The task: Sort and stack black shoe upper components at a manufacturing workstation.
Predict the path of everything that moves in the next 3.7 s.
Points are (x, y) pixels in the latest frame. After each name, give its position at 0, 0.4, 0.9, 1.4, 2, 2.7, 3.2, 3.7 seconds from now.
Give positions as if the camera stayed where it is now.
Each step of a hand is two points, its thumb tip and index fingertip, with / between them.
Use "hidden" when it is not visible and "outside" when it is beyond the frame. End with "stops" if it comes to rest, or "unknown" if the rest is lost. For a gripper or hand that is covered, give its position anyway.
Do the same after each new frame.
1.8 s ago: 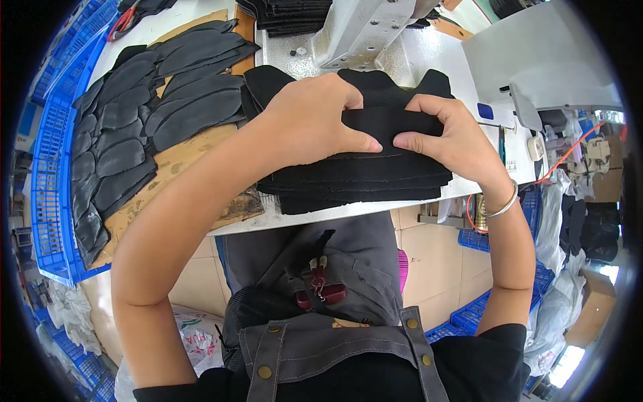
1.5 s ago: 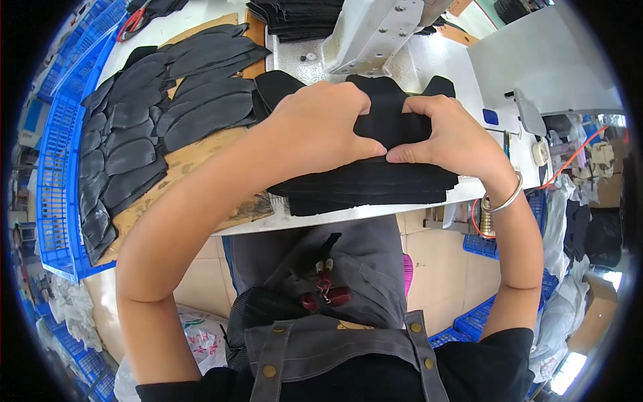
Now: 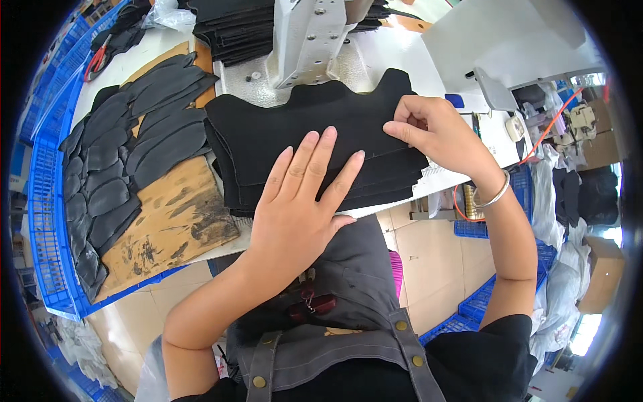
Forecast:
black notched shoe upper: (311, 126) (311, 126) (311, 126) (139, 18) outside stops
black oval reinforcement strip: (347, 141) (348, 140) (341, 145) (140, 24) hidden hidden hidden hidden
black oval reinforcement strip: (169, 154) (169, 154) (169, 154) (169, 154) (169, 154) (168, 141) (185, 142) (199, 137)
left hand: (349, 220)/(360, 159) (350, 217)/(358, 157) (334, 195)/(318, 139) (83, 126)/(85, 67) (221, 79)/(218, 49) (176, 128)/(172, 141) (217, 142)/(216, 116) (215, 137)/(210, 125)
right hand: (387, 128)/(405, 131) (389, 132)/(406, 128) (393, 154)/(367, 117) (414, 146)/(421, 92) (417, 140)/(416, 96) (417, 138)/(409, 110) stops

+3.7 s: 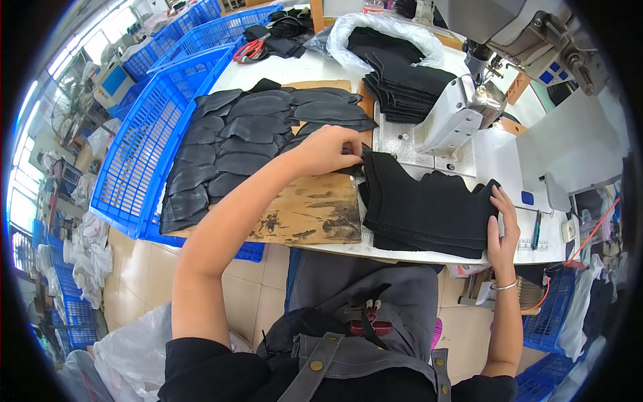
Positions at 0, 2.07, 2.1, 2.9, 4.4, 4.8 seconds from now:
black oval reinforcement strip: (347, 161) (441, 209) (441, 211) (440, 219) (431, 223) (454, 220)
left hand: (355, 166)/(354, 156) (422, 205)/(396, 201) (421, 209)/(396, 204) (423, 228)/(390, 214) (415, 222)/(395, 212) (420, 260)/(430, 221)
right hand: (494, 219)/(492, 198) (460, 221)/(465, 216) (459, 224)/(464, 220) (453, 236)/(461, 221) (450, 240)/(461, 216) (447, 238)/(459, 215)

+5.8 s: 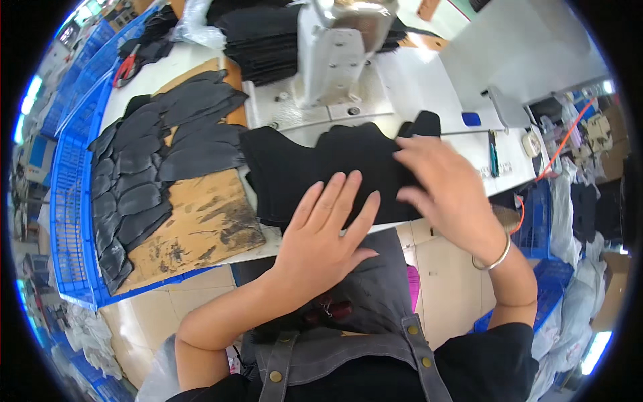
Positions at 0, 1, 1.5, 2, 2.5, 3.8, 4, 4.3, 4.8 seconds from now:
black notched shoe upper: (340, 163) outside (269, 20) stops
black oval reinforcement strip: (367, 186) outside hidden hidden hidden hidden hidden hidden hidden
black oval reinforcement strip: (201, 161) (201, 161) (201, 161) (219, 140) (186, 150) (357, 190) (356, 189) (354, 191) (347, 192)
left hand: (370, 251)/(376, 193) (178, 17)/outside (243, 101)/(237, 84) (218, 149)/(215, 143) (179, 140)/(178, 147) (351, 199)/(309, 186) (351, 204)/(308, 187) (352, 205)/(315, 185) (338, 201)/(308, 181)
right hand: (407, 197)/(411, 163) (394, 201)/(384, 158) (398, 202)/(388, 162) (301, 201)/(280, 162) (247, 154)/(236, 144) (373, 203)/(381, 179) (375, 203)/(384, 181) (375, 202)/(384, 185) (365, 210)/(381, 178)

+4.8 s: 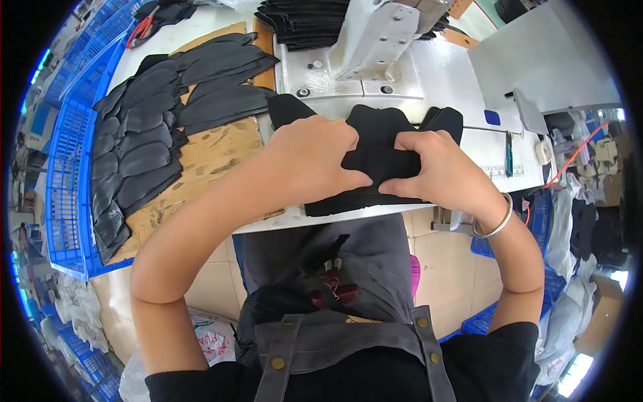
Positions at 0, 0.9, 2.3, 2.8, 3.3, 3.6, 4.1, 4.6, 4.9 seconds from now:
black notched shoe upper: (376, 136) (376, 136) (376, 136) (379, 144) outside outside outside stops
black oval reinforcement strip: (378, 166) (359, 171) (390, 171) (400, 179) outside hidden hidden hidden hidden
black oval reinforcement strip: (225, 105) (225, 105) (225, 105) (225, 105) (225, 105) (225, 105) (253, 101) (248, 102) (244, 107)
left hand: (361, 176)/(331, 152) (333, 174)/(330, 141) (368, 223)/(379, 166) (361, 195)/(364, 136) (127, 35)/outside outside (245, 106)/(245, 87) (248, 104)/(244, 89) (240, 101)/(240, 93)
right hand: (387, 188)/(404, 159) (394, 188)/(409, 156) (408, 196)/(401, 147) (430, 178)/(428, 148) (449, 161)/(457, 130) (447, 157)/(448, 131) (452, 157)/(448, 136) (365, 132)/(350, 110) (285, 104)/(268, 84)

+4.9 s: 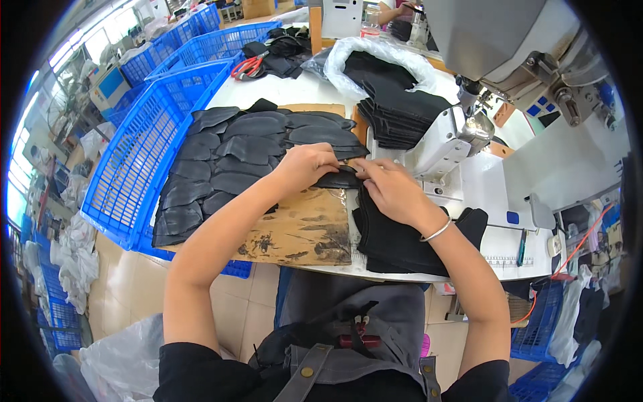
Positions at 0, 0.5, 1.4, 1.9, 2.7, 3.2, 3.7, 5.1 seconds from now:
black oval reinforcement strip: (337, 177) (317, 156) (266, 207) (412, 233) (429, 245) (427, 247) (423, 246) (430, 251)
left hand: (333, 171)/(334, 164) (267, 129)/(271, 122) (257, 199)/(258, 200) (397, 234)/(374, 222) (415, 252)/(393, 231) (413, 253)/(392, 230) (407, 248)/(390, 231) (402, 293)/(435, 262)
right hand: (368, 185)/(360, 166) (366, 184)/(356, 169) (372, 166)/(371, 149) (426, 237)/(429, 235) (441, 258)/(449, 246) (442, 258)/(449, 252) (430, 261)/(450, 244) (458, 255)/(468, 260)

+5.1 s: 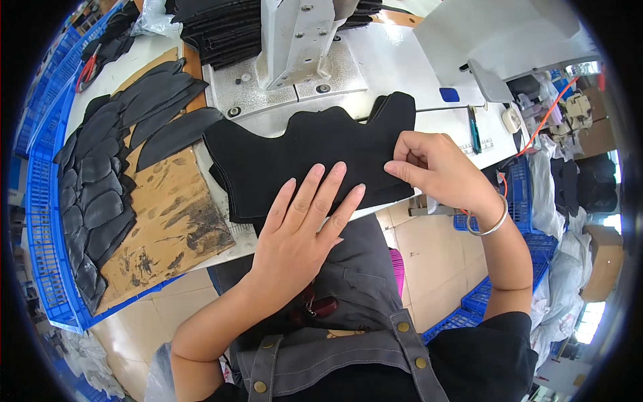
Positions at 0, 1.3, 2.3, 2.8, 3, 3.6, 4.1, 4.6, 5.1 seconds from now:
black notched shoe upper: (313, 153) (190, 136) outside outside outside hidden hidden hidden hidden
black oval reinforcement strip: (347, 176) (201, 162) hidden hidden hidden hidden hidden hidden hidden
black oval reinforcement strip: (178, 136) hidden (212, 121) (291, 166) (325, 190) (336, 176) (337, 178) (322, 185) (319, 188)
left hand: (332, 242)/(358, 191) (72, 227)/(72, 154) (201, 140)/(209, 119) (277, 157)/(266, 123) (300, 187)/(295, 161) (335, 196)/(296, 178) (330, 197)/(305, 171) (299, 190)/(271, 183) (298, 197)/(274, 186)
right hand: (389, 169)/(406, 170) (383, 173)/(386, 122) (391, 155)/(383, 125) (328, 197)/(325, 156) (347, 196)/(350, 184) (350, 194)/(355, 172) (349, 196)/(356, 173) (350, 200)/(358, 163) (354, 196)/(365, 164)

